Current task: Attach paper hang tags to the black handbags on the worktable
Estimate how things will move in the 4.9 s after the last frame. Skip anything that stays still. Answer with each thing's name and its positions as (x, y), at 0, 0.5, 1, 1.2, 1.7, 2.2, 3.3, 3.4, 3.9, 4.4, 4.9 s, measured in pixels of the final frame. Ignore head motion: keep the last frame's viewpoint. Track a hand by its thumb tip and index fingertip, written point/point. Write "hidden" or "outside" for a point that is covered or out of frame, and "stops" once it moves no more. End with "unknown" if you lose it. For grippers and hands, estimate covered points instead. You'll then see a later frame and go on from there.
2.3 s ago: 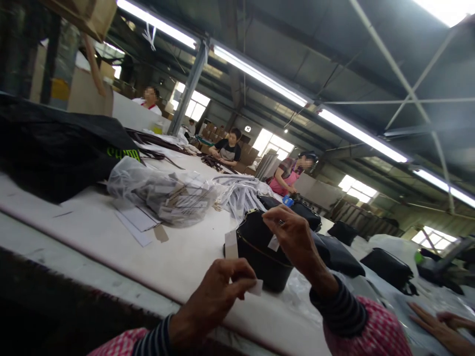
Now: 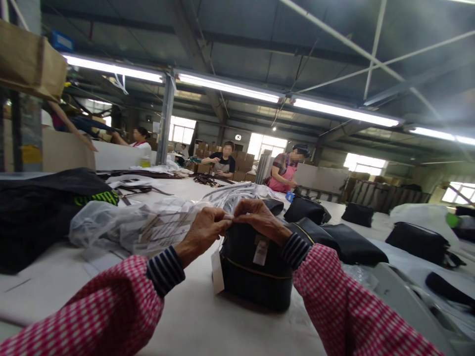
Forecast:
black handbag with gold zipper and tag: (257, 265) (265, 263) (268, 263) (269, 264) (268, 264) (268, 266) (271, 263) (271, 263) (268, 263) (267, 264) (264, 266)
left hand: (234, 223)/(232, 228) (238, 216)/(232, 219) (235, 216)/(230, 219) (235, 218)/(232, 221) (240, 219)/(236, 223) (238, 220)/(237, 222) (236, 220)/(235, 219) (237, 220)/(234, 219) (234, 224)/(232, 218) stops
right hand: (233, 219)/(236, 218) (241, 222)/(237, 211) (235, 221)/(236, 225) (233, 223)/(236, 225) (235, 222)/(236, 226) (237, 222)/(237, 224) (236, 222)/(235, 221) (235, 220)/(235, 222) (236, 218)/(236, 221) (237, 220)/(235, 223) (235, 224)/(235, 228)

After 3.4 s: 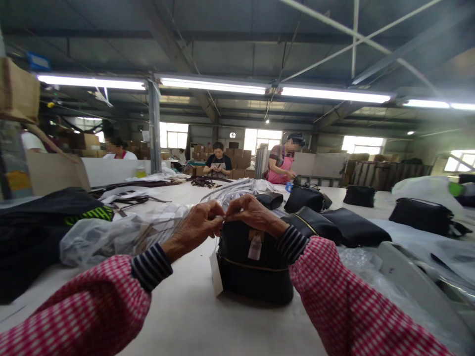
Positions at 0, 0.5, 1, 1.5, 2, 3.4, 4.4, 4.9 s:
right hand: (226, 220)/(226, 221) (228, 217)/(227, 220) (228, 219)/(227, 222) (227, 223)/(227, 227) (222, 225)/(226, 231) outside outside outside

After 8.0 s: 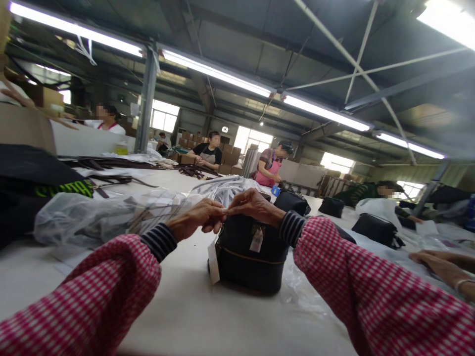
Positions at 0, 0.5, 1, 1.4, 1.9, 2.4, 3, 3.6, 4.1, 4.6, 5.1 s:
small white wrapping paper: (224, 213) (226, 214) (231, 201) (228, 208) (226, 214) hidden hidden hidden hidden hidden hidden
left hand: (232, 211)/(225, 221) (231, 208)/(225, 213) (227, 212)/(226, 216) (236, 209)/(224, 217) (227, 208)/(221, 217) (317, 288)/(327, 305) (295, 261)/(299, 253) (293, 258)/(295, 254) (295, 261)/(298, 252) (298, 267)/(309, 248) (298, 265)/(303, 247)
right hand: (226, 212)/(229, 214) (230, 212)/(229, 210) (227, 214)/(224, 203) (227, 210)/(227, 212) (234, 217)/(234, 213) (340, 281)/(329, 279) (309, 261)/(302, 252) (301, 259)/(298, 259) (305, 258)/(301, 254) (324, 262)/(325, 262) (311, 272)/(302, 260)

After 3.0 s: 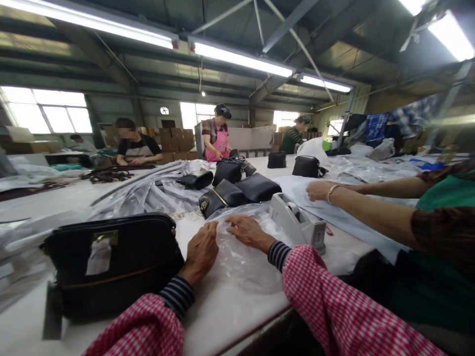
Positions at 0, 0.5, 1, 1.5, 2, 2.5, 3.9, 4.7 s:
small white wrapping paper: hidden hidden hidden hidden hidden (223, 230) (215, 241) (215, 238)
left hand: (210, 238)/(218, 226) (211, 234)/(217, 227) (214, 237)/(220, 224) (216, 241)/(225, 217) (215, 240)/(220, 218) (227, 227)/(223, 217) (225, 229)/(230, 240) (226, 230)/(228, 234)
right hand: (229, 229)/(225, 222) (224, 230)/(223, 231) (229, 227)/(226, 224) (249, 221)/(251, 220) (233, 238)/(226, 230) (223, 233)/(225, 234) (258, 216)/(261, 210) (242, 222)/(248, 231)

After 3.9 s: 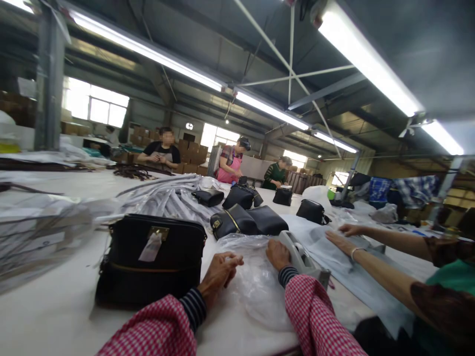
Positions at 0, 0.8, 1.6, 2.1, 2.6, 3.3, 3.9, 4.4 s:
black handbag with gold zipper and tag: (152, 262) (152, 262) (152, 262) (152, 262) (152, 262) (154, 258) (147, 278) (163, 263)
small white wrapping paper: (231, 261) (231, 257) (188, 300) outside outside outside outside (64, 275)
left hand: (243, 251)/(242, 264) (245, 253)/(241, 257) (192, 297)/(184, 310) (63, 353)/outside outside outside outside (77, 267)/(70, 267)
right hand: (264, 248)/(268, 243) (256, 249)/(258, 260) (191, 293)/(193, 297) outside outside (25, 302)/(33, 302) (63, 252)/(47, 249) unknown

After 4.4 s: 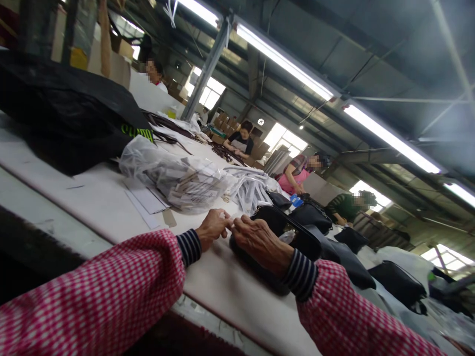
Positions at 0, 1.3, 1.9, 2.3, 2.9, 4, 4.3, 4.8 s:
black handbag with gold zipper and tag: (271, 249) (285, 257) (286, 254) stops
small white wrapping paper: (230, 223) (244, 250) (246, 246) (249, 255) (252, 250) (252, 250) (251, 248) (245, 245)
left hand: (236, 222)/(233, 220) (247, 251)/(245, 258) (249, 246)/(247, 251) (250, 255)/(245, 259) (260, 251)/(253, 253) (258, 244)/(253, 252) (257, 246)/(255, 251) (255, 246)/(257, 256)

